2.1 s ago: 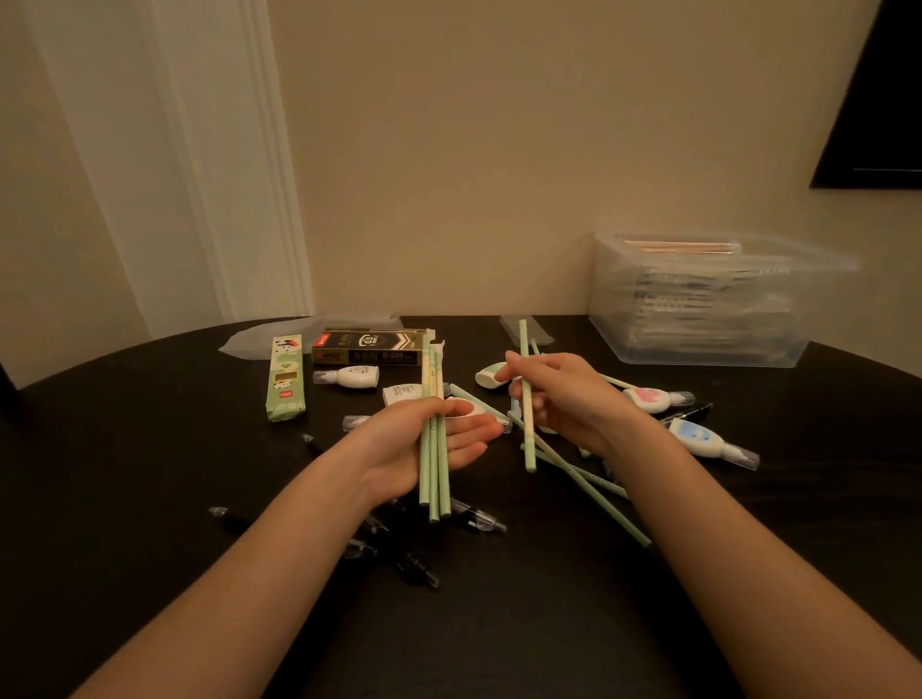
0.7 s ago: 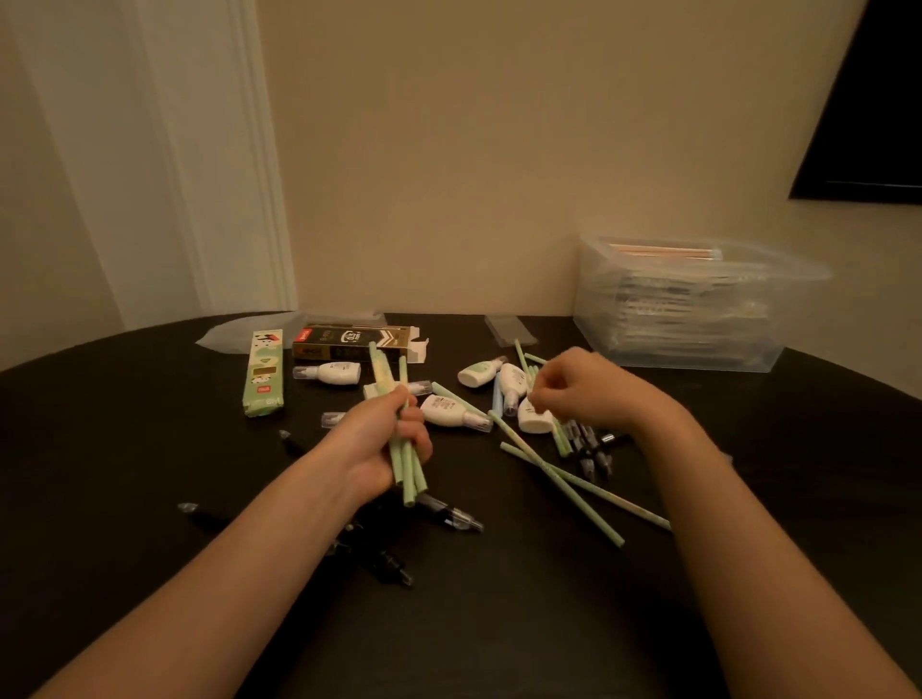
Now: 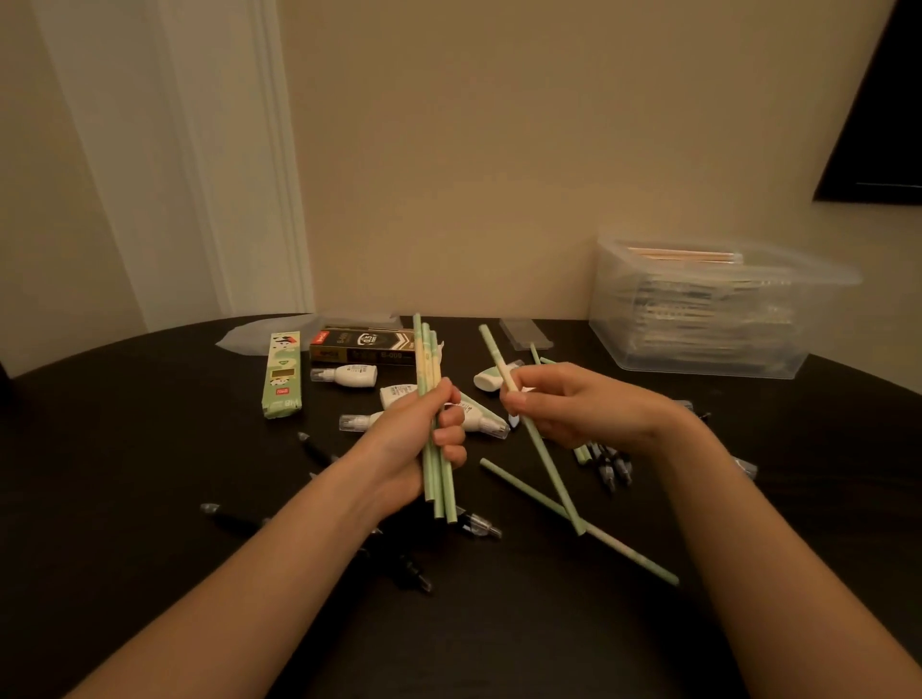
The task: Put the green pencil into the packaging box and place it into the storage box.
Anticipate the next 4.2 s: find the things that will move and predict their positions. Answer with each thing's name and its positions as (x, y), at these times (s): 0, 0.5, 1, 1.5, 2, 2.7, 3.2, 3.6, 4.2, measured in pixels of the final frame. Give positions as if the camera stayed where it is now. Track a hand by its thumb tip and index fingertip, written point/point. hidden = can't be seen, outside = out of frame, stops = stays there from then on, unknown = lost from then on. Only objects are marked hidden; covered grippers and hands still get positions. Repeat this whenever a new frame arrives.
bunch of green pencils: (435, 421) (447, 424) (400, 412) (400, 415) (377, 407) (407, 418) (412, 423) (410, 419) (390, 404)
green pencil: (532, 429) (503, 420) (410, 412) hidden hidden hidden hidden hidden hidden
green pencil: (579, 522) (579, 522) (579, 522) (578, 519) (494, 328) hidden hidden hidden hidden
green pencil: (539, 362) (539, 362) (539, 362) (539, 362) (539, 362) (543, 373) (534, 376) (535, 376) (458, 345)
left hand: (454, 379)/(463, 397) (471, 386)/(489, 402) (412, 361)/(428, 389) (421, 376)/(430, 395) (383, 345)/(399, 380) (428, 377)/(431, 394) (449, 386)/(443, 401) (440, 383)/(437, 397) (412, 364)/(422, 376)
right hand: (499, 399)/(507, 416) (492, 378)/(492, 400) (472, 431)/(491, 458) (486, 426)/(504, 439) (568, 344)/(560, 343) (538, 365)/(528, 372) (529, 393)/(527, 391) (534, 384)/(546, 367) (489, 371)/(485, 394)

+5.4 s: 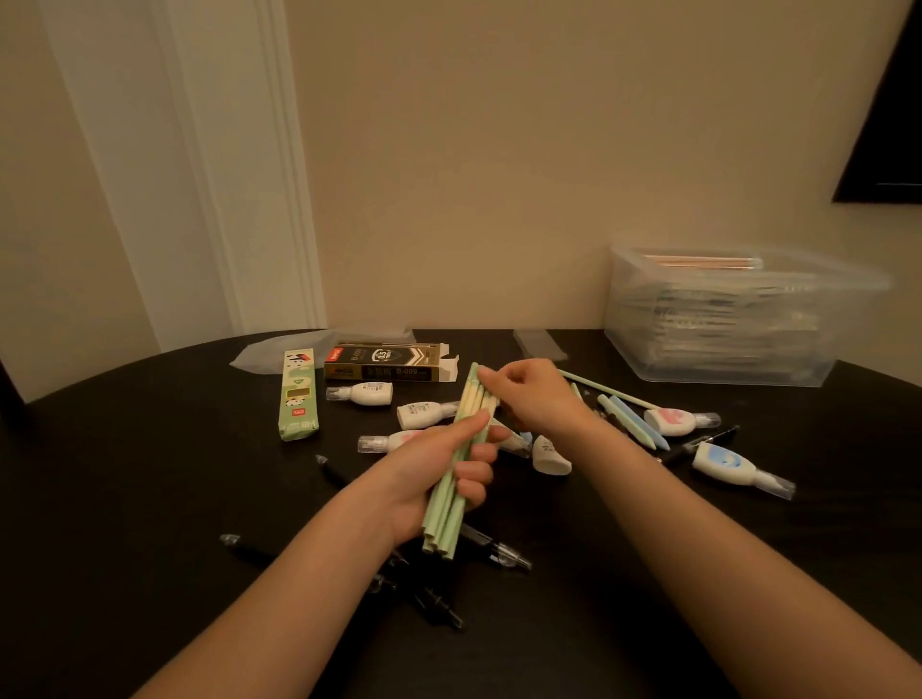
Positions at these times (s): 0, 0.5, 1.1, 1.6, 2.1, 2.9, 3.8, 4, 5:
bunch of green pencils: (460, 460) (442, 453) (442, 451) (434, 443) (445, 470) (435, 450) (455, 456) (440, 456) (415, 437)
green pencil: (594, 444) (594, 444) (577, 416) (532, 401) (478, 451) (442, 472) hidden hidden hidden
green pencil: (599, 447) (599, 447) (599, 447) (599, 447) (599, 447) (597, 440) (494, 439) (456, 449) hidden
green pencil: (608, 391) (608, 391) (608, 391) (608, 391) (608, 391) (608, 391) (608, 391) (608, 391) (509, 321)
left hand: (495, 416)/(513, 439) (471, 401)/(475, 424) (475, 404)/(478, 427) (464, 389)/(470, 417) (498, 432)/(515, 448) (476, 398)/(460, 426) (483, 412)/(498, 410) (467, 408)/(479, 409) (438, 383)/(444, 403)
right hand: (474, 363)/(479, 399) (566, 413)/(578, 386) (558, 386)/(571, 393) (515, 390)/(509, 408) (497, 434)/(501, 431) (580, 419)/(581, 392) (475, 407)/(477, 432) (457, 406)/(452, 418) (493, 311)/(491, 307)

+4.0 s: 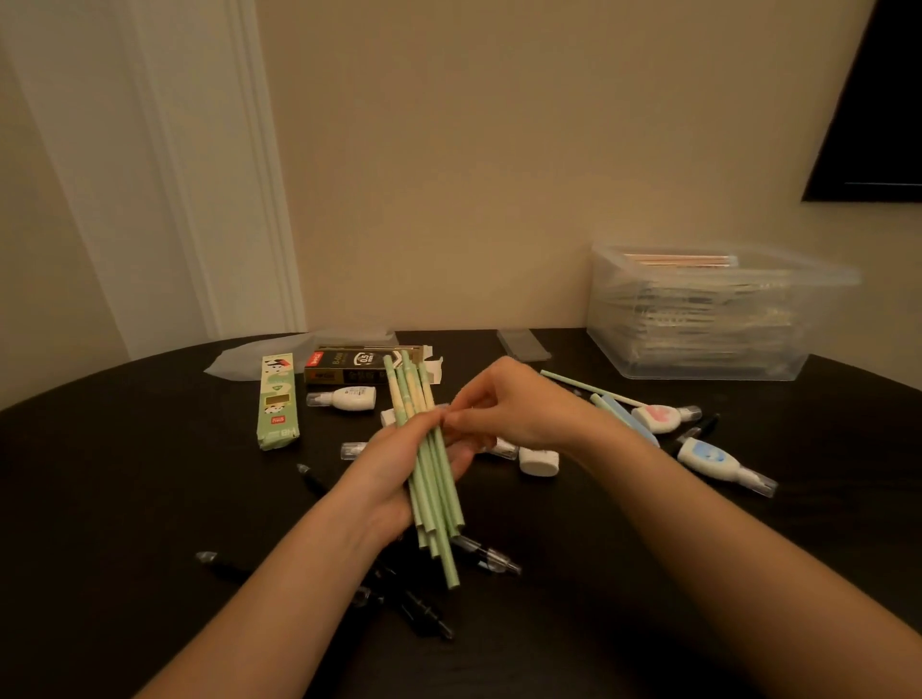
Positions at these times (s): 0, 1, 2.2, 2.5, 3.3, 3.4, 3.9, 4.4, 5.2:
bunch of green pencils: (426, 461) (400, 443) (443, 481) (434, 473) (384, 442) (377, 440) (437, 469) (451, 455) (503, 400)
green pencil: (594, 388) (503, 327) (452, 489) (449, 477) (441, 398) (413, 420) hidden hidden hidden
left hand: (453, 412)/(465, 412) (423, 387)/(429, 408) (497, 432)/(497, 449) (482, 421)/(488, 441) (398, 396)/(410, 392) (391, 390)/(403, 386) (495, 440)/(488, 458) (499, 413)/(491, 474) (249, 437)/(309, 381)
right hand: (442, 410)/(438, 422) (477, 312)/(475, 308) (515, 341)/(470, 335) (452, 391)/(461, 404) (463, 396)/(463, 398) (427, 428)/(432, 428) (441, 378)/(407, 404) (441, 372)/(443, 406) (519, 362)/(514, 379)

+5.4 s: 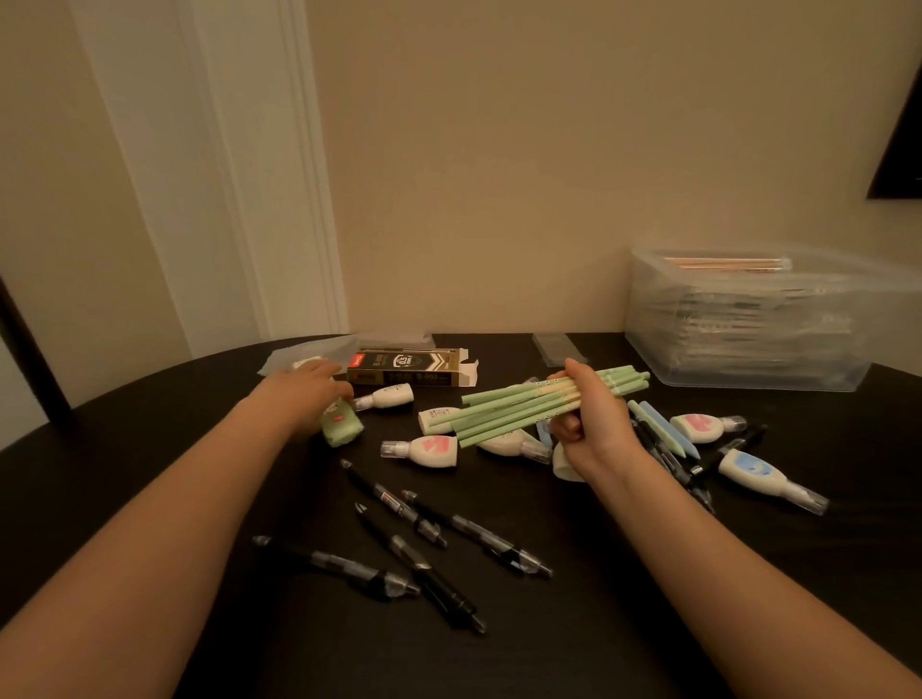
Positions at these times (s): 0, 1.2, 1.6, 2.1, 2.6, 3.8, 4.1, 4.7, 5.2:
bunch of green pencils: (540, 405) (608, 360) (595, 370) (597, 450) (612, 409) (605, 376) (628, 372) (634, 353) (622, 364)
green pencil packaging box: (329, 405) (406, 454) (412, 461) (469, 476) (438, 453) (457, 428) (450, 429) (468, 438) (471, 443)
left hand: (315, 426)/(354, 390) (491, 391)/(482, 402) (498, 423)/(492, 420) (536, 470)/(522, 452) (511, 380)/(495, 414) (507, 333)/(510, 378) (513, 333)/(513, 373) (555, 402)/(523, 407) (561, 381)/(545, 401)
right hand: (560, 365)/(551, 381) (637, 319)/(631, 333) (621, 339)/(615, 351) (587, 416)/(595, 418) (612, 356)/(624, 375) (627, 342)/(632, 358) (652, 340)/(654, 350) (643, 305)/(652, 310) (611, 322)/(619, 338)

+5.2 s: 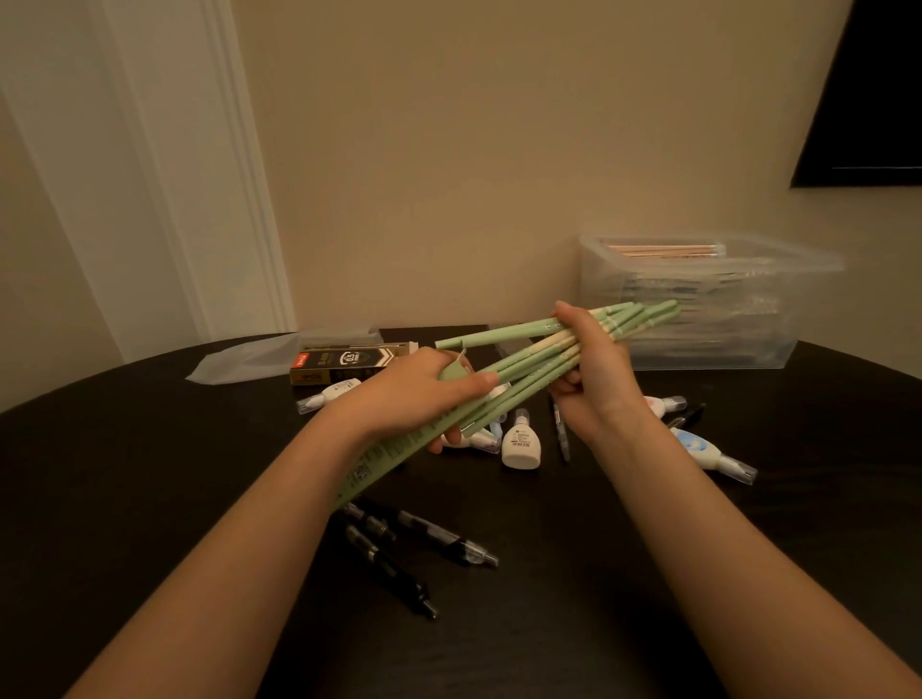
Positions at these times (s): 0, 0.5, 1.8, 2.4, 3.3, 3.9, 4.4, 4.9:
bunch of green pencils: (562, 350) (554, 358) (575, 358) (566, 349) (520, 352) (503, 359) (466, 278) hidden
green pencil packaging box: (401, 437) (383, 444) (387, 455) (398, 445) (415, 443) (403, 440) (413, 400) (426, 361)
left hand: (501, 369)/(487, 390) (481, 376)/(470, 389) (487, 441)/(462, 430) (488, 432)/(486, 399) (508, 417)/(509, 384) (494, 405)/(491, 386) (482, 311)/(467, 320) (428, 261)/(417, 271)
right hand: (550, 308)/(558, 324) (550, 329)/(547, 336) (591, 318)/(578, 342) (583, 308)/(578, 330) (466, 344)/(445, 334) (480, 345)/(461, 352) (463, 342)/(435, 349) (446, 371)/(412, 397)

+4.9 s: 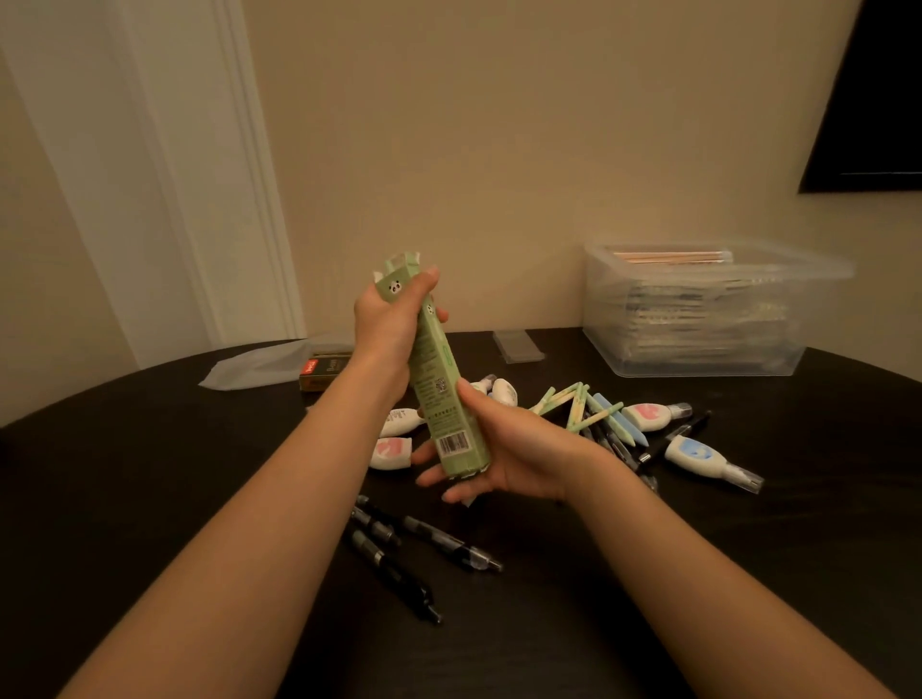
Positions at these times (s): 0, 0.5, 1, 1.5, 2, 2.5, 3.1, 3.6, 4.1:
green pencil packaging box: (432, 369) (443, 328) (415, 399) (402, 403) (387, 392) (382, 399) (378, 405) (388, 416) (371, 418)
pair of green pencils: (504, 457) (504, 457) (504, 457) (504, 457) (512, 444) (493, 320) (563, 327) (565, 333) (556, 316)
left hand: (434, 271)/(423, 280) (435, 344)/(449, 337) (455, 421)/(420, 377) (421, 424)/(409, 367) (406, 414)/(388, 368) (393, 419)/(381, 352) (388, 429)/(382, 359) (418, 449)/(418, 382) (405, 438)/(402, 404)
right hand: (451, 379)/(418, 404) (432, 402)/(450, 366) (568, 402)/(575, 405) (574, 400)/(576, 387) (521, 407)/(536, 412) (560, 281)/(545, 294) (610, 300)/(596, 305) (611, 300)/(598, 308) (613, 285)/(597, 292)

